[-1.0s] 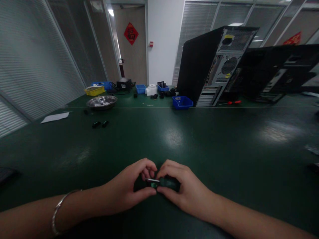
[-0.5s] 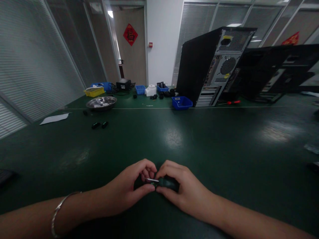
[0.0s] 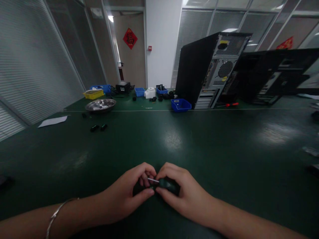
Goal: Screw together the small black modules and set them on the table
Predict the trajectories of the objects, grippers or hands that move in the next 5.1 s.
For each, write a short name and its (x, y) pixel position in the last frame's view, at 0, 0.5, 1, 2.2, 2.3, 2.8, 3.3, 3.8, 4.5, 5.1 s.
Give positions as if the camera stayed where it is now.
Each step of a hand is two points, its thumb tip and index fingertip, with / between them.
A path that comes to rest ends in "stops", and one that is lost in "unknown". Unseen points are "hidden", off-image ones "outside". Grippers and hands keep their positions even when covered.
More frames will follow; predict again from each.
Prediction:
green-handled screwdriver: (165, 184) (164, 182) (166, 178) (177, 172) (180, 167) (173, 167) (170, 169) (170, 170) (171, 166) (170, 162)
small black module: (153, 187) (153, 187) (154, 189) (152, 190) (152, 187) (115, 131) (115, 133) (116, 128) stops
small black module: (94, 128) (94, 128) (94, 128) (94, 128) (94, 128) (94, 128) (94, 128) (106, 127) (120, 126) (143, 170)
left hand: (153, 192)/(157, 182) (152, 193)/(157, 181) (152, 188)/(158, 182) (153, 199)/(159, 173) (150, 192)/(157, 168) (116, 134)/(116, 130) (113, 135)/(116, 132) (105, 129)/(106, 118) (117, 131)/(119, 127) (140, 175)/(146, 168)
right hand: (159, 191)/(155, 188) (159, 189)/(157, 188) (157, 182)/(157, 183) (166, 177)/(162, 175) (171, 171)/(166, 171) (166, 171)/(163, 174) (162, 175)/(160, 177) (162, 176)/(160, 178) (164, 170)/(159, 170) (165, 166)/(165, 164)

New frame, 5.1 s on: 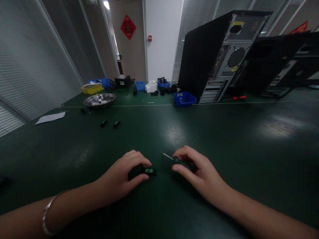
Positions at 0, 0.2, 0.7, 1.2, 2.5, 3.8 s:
green-handled screwdriver: (178, 161) (175, 169) (175, 171) (174, 173) (173, 172) (177, 167)
small black module: (150, 171) (148, 170) (150, 172) (150, 172) (151, 172) (151, 186)
left hand: (146, 175)/(152, 168) (146, 174)/(151, 171) (147, 176)/(153, 172) (147, 175)/(152, 171) (147, 175)/(151, 170) (144, 182)/(159, 179)
right hand: (173, 166)/(173, 164) (169, 173)/(168, 169) (170, 176)/(169, 173) (167, 177)/(160, 171) (168, 177)/(158, 170) (170, 171)/(162, 165)

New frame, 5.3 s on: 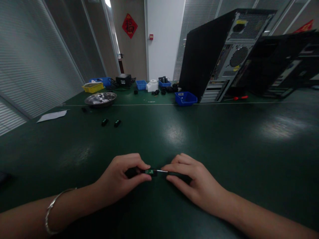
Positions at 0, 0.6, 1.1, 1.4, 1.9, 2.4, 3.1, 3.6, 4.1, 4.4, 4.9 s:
green-handled screwdriver: (173, 174) (174, 173) (173, 172) (173, 172) (172, 172) (173, 171) (176, 167) (176, 168) (177, 167) (177, 171) (174, 175)
small black module: (150, 173) (151, 172) (151, 170) (151, 170) (152, 170) (152, 170) (154, 181) (154, 172) (152, 170) (152, 171) (149, 174)
left hand: (149, 176)/(151, 173) (148, 175)/(150, 171) (148, 174)/(150, 171) (149, 174)/(150, 171) (150, 174)/(151, 170) (150, 173)/(151, 169) (147, 179)/(160, 176) (146, 183)/(160, 186) (140, 174)/(156, 174) (148, 176)/(154, 167) (147, 176)/(152, 172)
right hand: (168, 177)/(158, 174) (168, 176)/(158, 172) (168, 175)/(158, 171) (168, 175)/(157, 170) (169, 175)/(159, 169) (168, 174)/(158, 168) (170, 170)/(161, 164) (170, 170)/(161, 163) (172, 168)/(164, 166) (171, 174)/(163, 172) (169, 177)/(161, 176)

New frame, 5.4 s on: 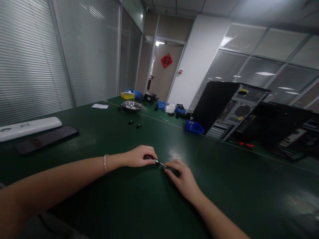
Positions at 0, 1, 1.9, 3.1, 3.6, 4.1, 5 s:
green-handled screwdriver: (171, 169) (168, 161) (169, 157) (170, 155) (172, 153) (170, 151) (170, 151)
small green circuit board: hidden hidden hidden hidden (157, 176) (158, 177) (158, 182)
left hand: (156, 164)/(158, 161) (155, 159)/(160, 159) (153, 165)/(157, 164) (154, 167)/(161, 159) (152, 171)/(161, 161) (153, 168)/(159, 165) (150, 168)/(162, 168)
right hand: (166, 169)/(162, 167) (165, 166)/(161, 164) (166, 167)/(160, 162) (167, 166)/(161, 160) (169, 163)/(165, 158) (163, 175)/(158, 172) (159, 184)/(158, 182)

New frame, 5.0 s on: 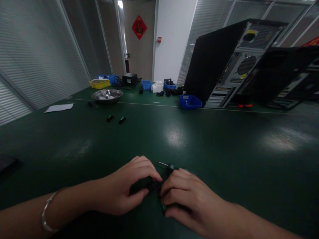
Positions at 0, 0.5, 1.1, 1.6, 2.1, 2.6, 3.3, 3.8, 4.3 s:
small black module: (155, 185) (155, 186) (156, 188) (157, 189) (158, 190) (158, 191) (159, 189) (161, 192) (161, 192)
small green circuit board: (163, 207) (162, 209) (160, 210) (165, 185) (163, 191) stops
left hand: (145, 191)/(165, 186) (151, 197)/(162, 182) (153, 198)/(163, 183) (156, 203)/(162, 186) (158, 206)/(167, 173) (158, 207)/(170, 175) (152, 201)/(166, 181) (157, 197)/(161, 200) (159, 204)/(161, 201)
right hand: (166, 214)/(164, 209) (168, 216)/(163, 223) (160, 228)/(157, 209) (166, 193)/(164, 186) (162, 201)/(161, 192) (163, 200)/(160, 193) (165, 199)/(160, 191) (163, 200)/(160, 189) (163, 203)/(162, 190)

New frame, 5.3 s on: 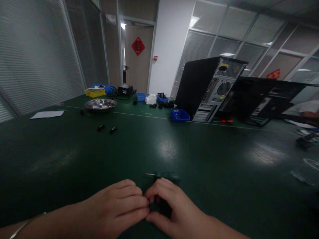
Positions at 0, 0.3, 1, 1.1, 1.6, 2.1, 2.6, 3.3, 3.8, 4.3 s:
green-handled screwdriver: (163, 176) (163, 176) (163, 176) (163, 176) (163, 176) (163, 176) (163, 176) (163, 176) (157, 175) (160, 174)
small black module: hidden hidden (138, 203) (138, 203) (139, 203) (102, 154) (82, 129) hidden hidden (88, 127)
small black module: (101, 127) (101, 127) (101, 127) (101, 127) (101, 127) (101, 127) (101, 127) (101, 127) (101, 130) (115, 145)
left hand: (134, 223)/(151, 222) (134, 222)/(142, 225) (130, 215)/(142, 217) (130, 216)/(142, 218) (129, 215)/(140, 217) (126, 199)/(133, 202) (90, 130)/(89, 126) (96, 134)/(99, 126) (98, 137)/(100, 135) (109, 149)/(113, 148)
right hand: (147, 218)/(146, 207) (150, 217)/(142, 188) (151, 214)/(144, 200) (151, 213)/(143, 200) (150, 213)/(143, 201) (150, 212)/(142, 203) (147, 214)/(141, 206) (148, 213)/(141, 207) (161, 189)/(151, 182) (161, 191)/(152, 186)

